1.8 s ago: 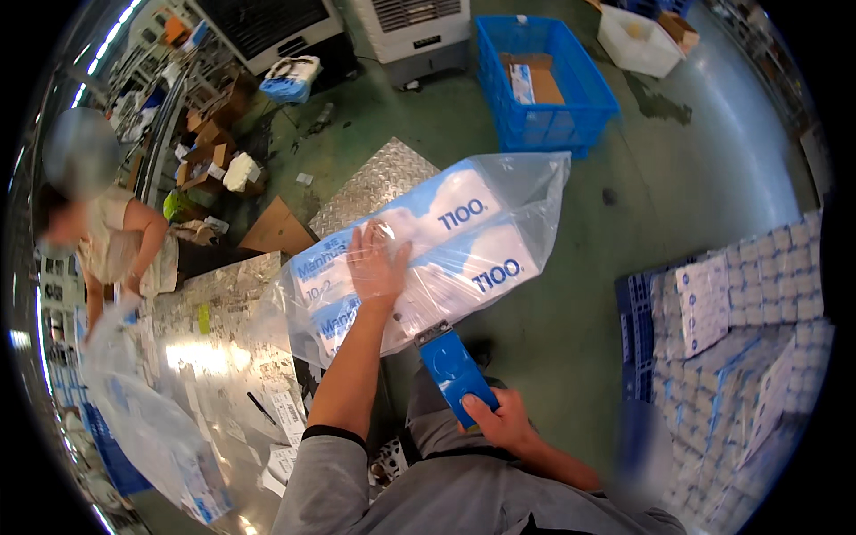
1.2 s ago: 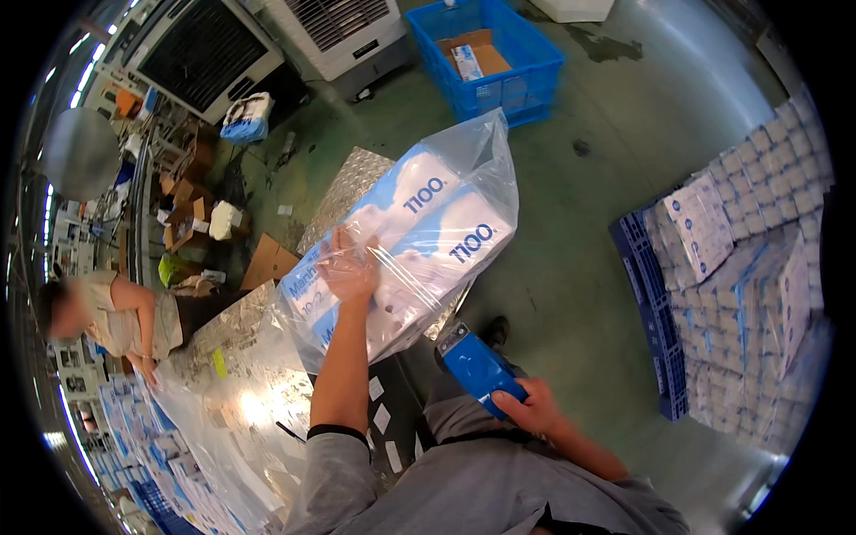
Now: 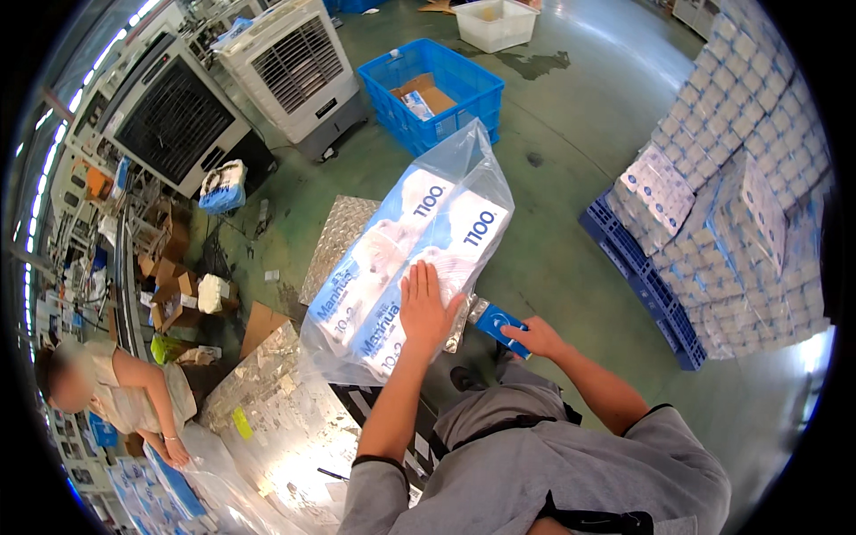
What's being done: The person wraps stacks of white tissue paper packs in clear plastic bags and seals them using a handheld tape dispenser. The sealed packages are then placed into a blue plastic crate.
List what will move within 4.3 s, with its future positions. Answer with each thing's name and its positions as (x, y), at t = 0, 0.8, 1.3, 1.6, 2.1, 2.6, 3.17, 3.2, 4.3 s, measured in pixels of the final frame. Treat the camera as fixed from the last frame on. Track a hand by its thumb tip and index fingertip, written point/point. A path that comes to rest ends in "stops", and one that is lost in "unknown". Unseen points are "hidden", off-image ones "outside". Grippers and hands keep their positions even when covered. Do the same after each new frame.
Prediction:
plastic-wrapped bundle of tissue packs: (405, 272) (405, 272) (405, 272) (405, 272) (405, 272) (406, 274) (399, 268) (396, 267) (421, 260)
blue handheld tape dispenser: (500, 326) (491, 319) (543, 353) (529, 334) (510, 288) (449, 219) (336, 295) (337, 297) (360, 302)
left hand: (460, 296)/(429, 265) (460, 295)/(420, 260) (465, 290)/(422, 260) (459, 294)/(413, 263) (445, 322)/(403, 308) (365, 374)/(340, 398) (304, 371)/(316, 361) (303, 364)/(313, 353) (443, 247)/(412, 256)
right hand: (504, 332)/(516, 347) (488, 320)/(508, 337) (532, 352)/(550, 357) (519, 341)/(539, 340) (540, 303)/(539, 297) (479, 259)/(466, 246) (352, 304)/(347, 303) (353, 305)/(348, 304) (375, 290)/(381, 286)

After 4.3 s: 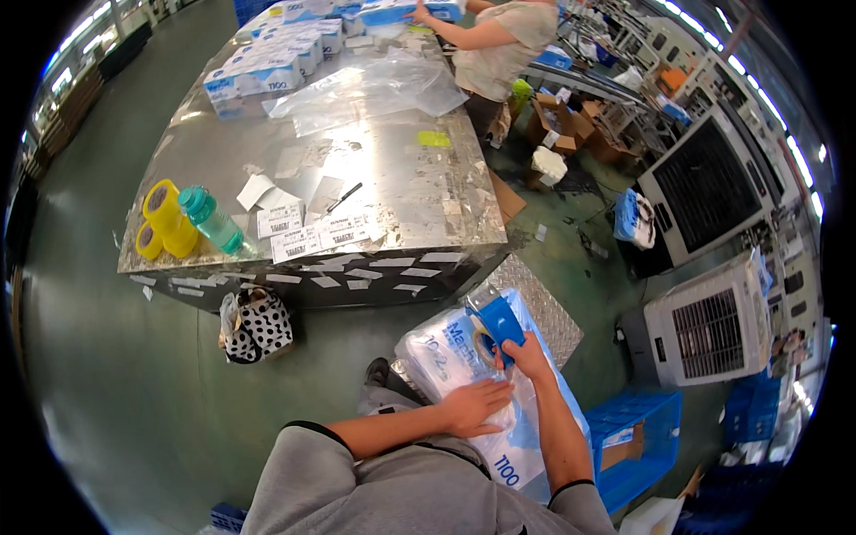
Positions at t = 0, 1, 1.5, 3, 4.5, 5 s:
plastic-wrapped bundle of tissue packs: (498, 395) (493, 385) (493, 385) (496, 390) (490, 407) (501, 414)
blue handheld tape dispenser: (496, 325) (514, 351) (508, 364) (507, 354) (501, 347) (510, 348)
left hand: (501, 423)/(508, 391) (463, 267)/(466, 285) (495, 318)/(494, 335) (455, 310)/(451, 320) (578, 487)/(576, 465) (549, 487)/(560, 470)
right hand: (499, 345)/(499, 351) (511, 380)/(512, 381) (499, 392)/(504, 391) (505, 367)/(511, 379) (501, 338)/(502, 349) (499, 336)/(496, 341)

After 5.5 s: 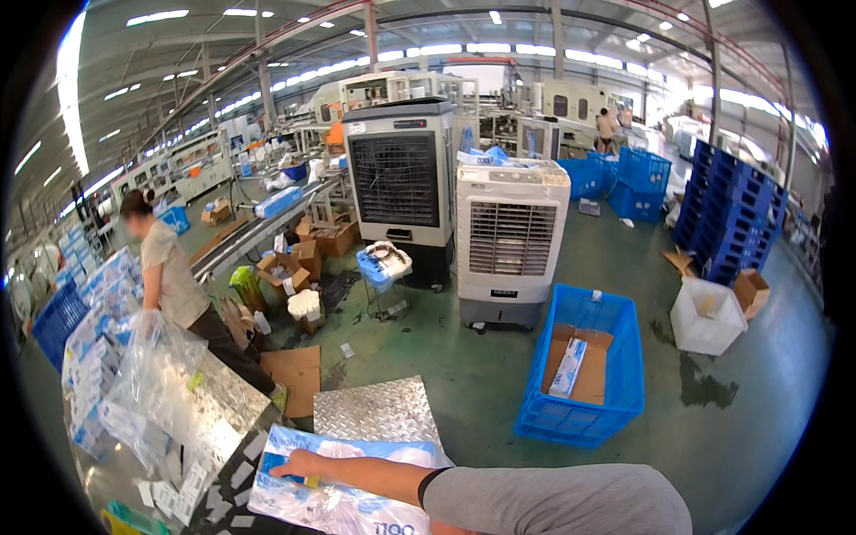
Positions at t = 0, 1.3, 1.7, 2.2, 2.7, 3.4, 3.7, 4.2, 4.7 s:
blue handheld tape dispenser: (286, 468) (387, 489) (467, 487) (498, 497) (482, 496) (492, 491) (474, 492) hidden hidden
left hand: (427, 499)/(421, 493) (364, 495)/(369, 503) (370, 491)/(375, 496) (365, 494)/(373, 500) (453, 505)/(446, 483) (450, 512)/(449, 489) (447, 514)/(444, 492) (468, 517)/(465, 498) (435, 484)/(415, 459)
right hand: (270, 475)/(295, 478) (395, 492)/(405, 498) (480, 492)/(497, 494) (506, 500)/(521, 502) (484, 500)/(506, 503) (495, 495)/(514, 496) (476, 500)/(503, 491) (550, 508)/(561, 500) (530, 507)/(538, 514)

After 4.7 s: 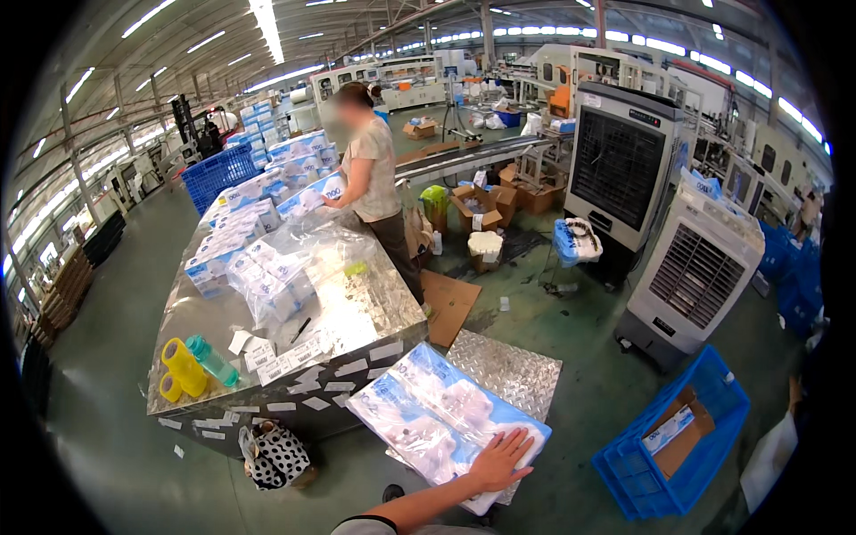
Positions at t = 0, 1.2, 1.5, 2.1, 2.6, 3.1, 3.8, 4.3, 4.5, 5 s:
blue handheld tape dispenser: hidden (437, 482) (419, 474) (382, 432) (375, 417) (367, 411) stops
left hand: (529, 468)/(532, 437) (426, 440)/(433, 449) (420, 439)/(420, 459) (380, 403)/(383, 415) (367, 399)/(374, 405) (370, 408)/(370, 409) (364, 391)/(368, 393) (380, 408)/(381, 408) (386, 408)/(389, 410) (402, 365)/(402, 368)
right hand: (559, 533)/outside (415, 492)/(431, 491) (399, 490)/(426, 485) (363, 450)/(388, 450) (354, 435)/(367, 437) (350, 426)/(361, 430) (343, 417)/(358, 427) (345, 416)/(366, 430) (347, 414)/(366, 430) (348, 414)/(354, 425)

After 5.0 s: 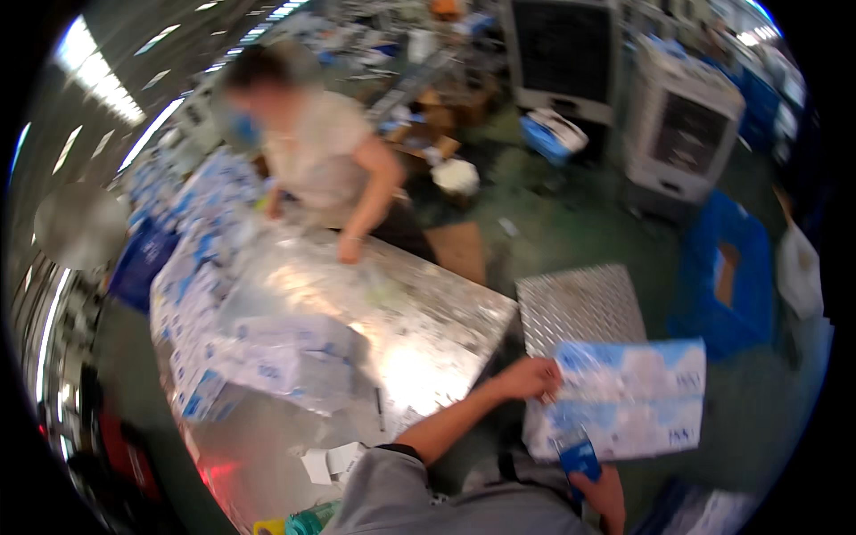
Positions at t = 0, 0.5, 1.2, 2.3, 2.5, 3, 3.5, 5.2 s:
blue handheld tape dispenser: (579, 459) (575, 443) (601, 392) (608, 382) (599, 381) (595, 381) (586, 453) outside
left hand: (558, 382)/(557, 384) (574, 363)/(570, 360) (604, 332)/(603, 327) (606, 340)/(585, 349) (587, 344)/(577, 338) (565, 458)/(570, 424) (561, 452)/(565, 417) outside/(641, 522)
right hand: (573, 477)/(577, 478) (570, 454)/(563, 466) (603, 400)/(593, 409) (609, 390)/(605, 404) (609, 381)/(596, 394) (604, 372)/(590, 387) (589, 461)/(576, 465) outside

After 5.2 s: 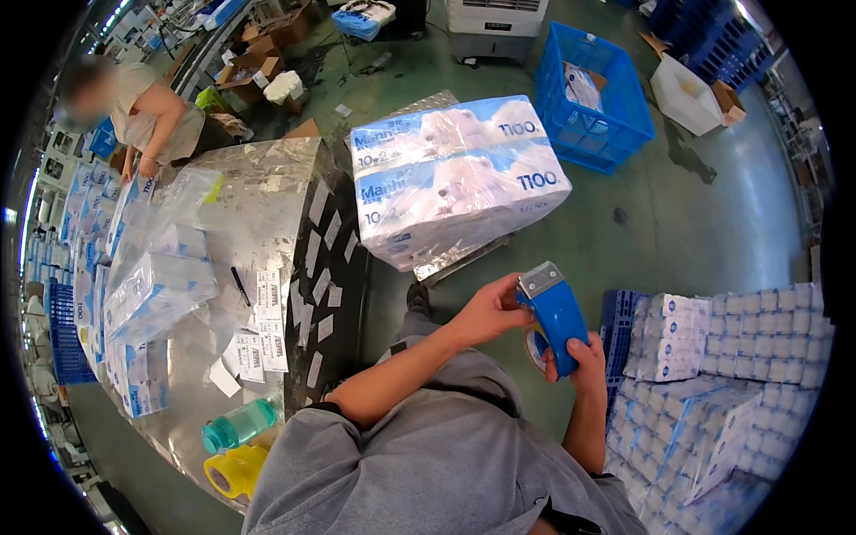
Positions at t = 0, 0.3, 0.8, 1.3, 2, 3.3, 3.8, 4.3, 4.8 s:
blue handheld tape dispenser: (555, 318) (557, 327) (580, 310) (578, 316) (576, 350) (667, 364) (615, 405) (579, 420) (594, 356)
left hand: (533, 319)/(541, 282) (517, 323)/(531, 306) (506, 321)/(523, 298) (522, 319)/(529, 316) (463, 297)/(458, 280) (520, 338)/(523, 348) (443, 323)/(438, 330) (390, 280)/(381, 293) (368, 304)/(357, 321)
right hand: (571, 343)/(552, 351) (575, 350)/(554, 360) (610, 333)/(581, 353) (608, 343)/(577, 361) (616, 379)/(581, 368) (676, 391)/(648, 357) (635, 439)/(642, 424) (601, 439)/(607, 428) (630, 377)/(626, 358)

